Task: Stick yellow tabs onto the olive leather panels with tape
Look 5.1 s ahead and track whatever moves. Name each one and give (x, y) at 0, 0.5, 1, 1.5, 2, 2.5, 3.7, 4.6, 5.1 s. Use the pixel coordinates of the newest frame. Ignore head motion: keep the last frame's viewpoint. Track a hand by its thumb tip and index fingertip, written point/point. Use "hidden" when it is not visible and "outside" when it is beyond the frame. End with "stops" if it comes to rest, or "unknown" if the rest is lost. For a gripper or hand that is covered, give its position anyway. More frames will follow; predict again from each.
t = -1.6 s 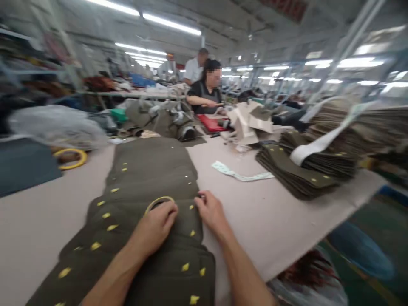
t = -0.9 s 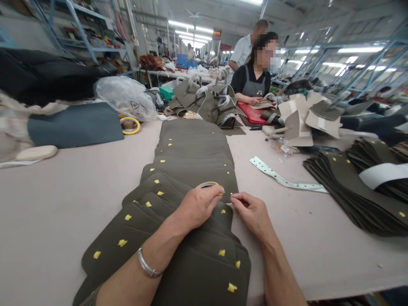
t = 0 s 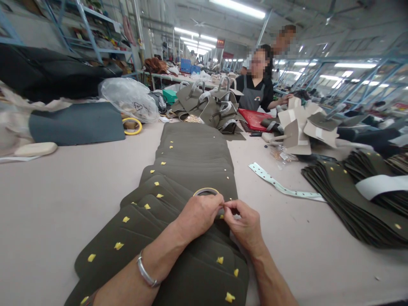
yellow tape roll: (207, 197) (202, 190) (201, 190) (200, 191) (201, 187) (207, 192) (205, 193) (201, 191) (199, 192)
left hand: (220, 206)/(220, 208) (216, 201)/(217, 204) (212, 202)/(215, 205) (212, 202)/(214, 205) (214, 197)/(217, 200) (220, 203)/(227, 188) (219, 200)/(220, 203) (210, 203)/(215, 206) (210, 204)/(213, 205)
right hand: (228, 209)/(224, 211) (236, 198)/(236, 201) (230, 199)/(229, 202) (232, 201)/(231, 204) (231, 205)/(229, 210) (228, 203)/(224, 198) (232, 193)/(233, 196) (230, 191)/(233, 190) (226, 191)/(225, 194)

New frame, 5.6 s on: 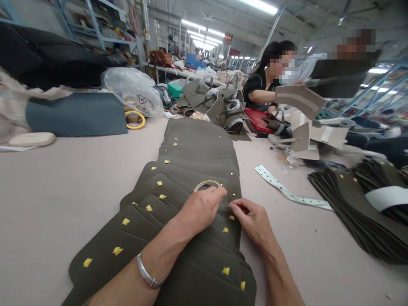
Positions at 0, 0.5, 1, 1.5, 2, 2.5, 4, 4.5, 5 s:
yellow tape roll: (207, 190) (209, 194) (204, 191) (196, 184) (195, 186) (197, 184) (200, 186) (197, 185) (195, 187)
left hand: (219, 198)/(226, 197) (223, 205)/(229, 194) (219, 200)/(220, 204) (207, 195)/(210, 198) (205, 197)/(209, 199) (209, 195)/(213, 196) (212, 191)/(213, 197) (211, 193)/(212, 195) (208, 199)/(209, 200)
right hand: (233, 206)/(231, 210) (229, 205)/(223, 206) (225, 198)/(223, 201) (222, 185)/(221, 187) (223, 184)/(224, 180) (221, 184)/(219, 187) (221, 193)/(216, 195) (226, 198)/(226, 201) (221, 208)/(218, 211)

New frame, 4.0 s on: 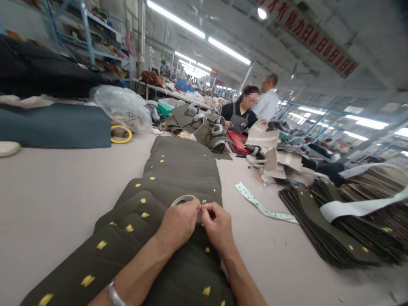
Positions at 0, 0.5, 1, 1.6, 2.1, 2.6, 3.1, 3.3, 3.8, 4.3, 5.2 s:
yellow tape roll: (186, 204) (183, 203) (180, 204) (180, 204) (181, 202) (194, 208) (195, 210) (195, 208) (187, 204) stops
left hand: (197, 208)/(198, 214) (196, 210)/(197, 212) (192, 216)/(194, 218) (192, 216)/(194, 218) (194, 211)/(196, 213) (204, 220)/(212, 201) (205, 220)/(207, 221) (207, 218)/(206, 223) (198, 215)/(200, 219) stops
right hand: (206, 210)/(201, 213) (210, 215)/(210, 219) (205, 226)/(202, 229) (208, 226)/(207, 230) (204, 225)/(202, 232) (216, 218)/(212, 212) (214, 222)/(209, 225) (212, 218)/(210, 221) (220, 210)/(219, 215) (219, 210)/(218, 207) (219, 216)/(214, 217)

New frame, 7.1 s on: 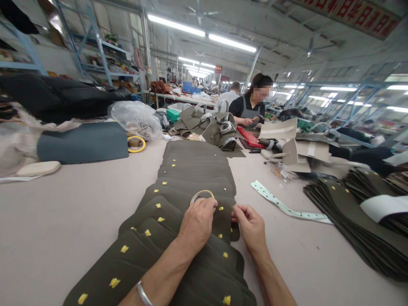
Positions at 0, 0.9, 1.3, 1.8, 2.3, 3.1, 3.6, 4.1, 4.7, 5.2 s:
yellow tape roll: (203, 201) (202, 200) (201, 200) (203, 195) (186, 187) (187, 188) (183, 186) (182, 186) (182, 185) (180, 182)
stack of olive leather panels: (168, 265) (168, 265) (168, 265) (168, 265) (168, 265) (168, 265) (163, 274) (169, 288) outside (145, 305)
left hand: (213, 208)/(217, 209) (212, 209)/(218, 212) (212, 210)/(217, 212) (212, 205)/(218, 209) (195, 194)/(198, 190) (195, 193)/(198, 188) (193, 193)/(196, 186) (191, 191)/(194, 185) (192, 191)/(194, 184) (193, 187)/(196, 179)
right hand: (234, 208)/(233, 211) (228, 205)/(227, 208) (230, 207)/(229, 210) (232, 207)/(225, 208) (236, 195)/(231, 192) (207, 197)/(211, 201) (202, 214)/(206, 213) (208, 232)/(210, 230) outside/(182, 263) outside/(169, 280)

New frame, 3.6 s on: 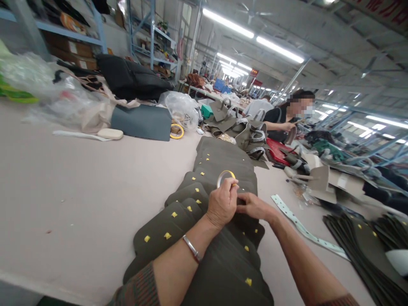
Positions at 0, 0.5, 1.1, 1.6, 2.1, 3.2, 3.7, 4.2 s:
yellow tape roll: (226, 180) (225, 179) (227, 179) (228, 176) (169, 167) (136, 178) stops
stack of olive leather panels: (203, 242) (204, 255) (205, 271) (195, 257) (210, 281) (233, 262) (243, 255) (237, 252)
left hand: (235, 188)/(238, 184) (234, 186)/(236, 182) (237, 186)/(238, 181) (240, 183)/(243, 177) (182, 176)/(181, 157) (225, 279)/(245, 221) (227, 260)/(245, 217) (228, 260)/(247, 218)
right hand: (234, 208)/(235, 209) (235, 224)/(236, 223) (232, 284)/(218, 239) (217, 301)/(205, 248) (237, 304)/(216, 245) (249, 264)/(240, 222) (332, 297)/(323, 264) unknown

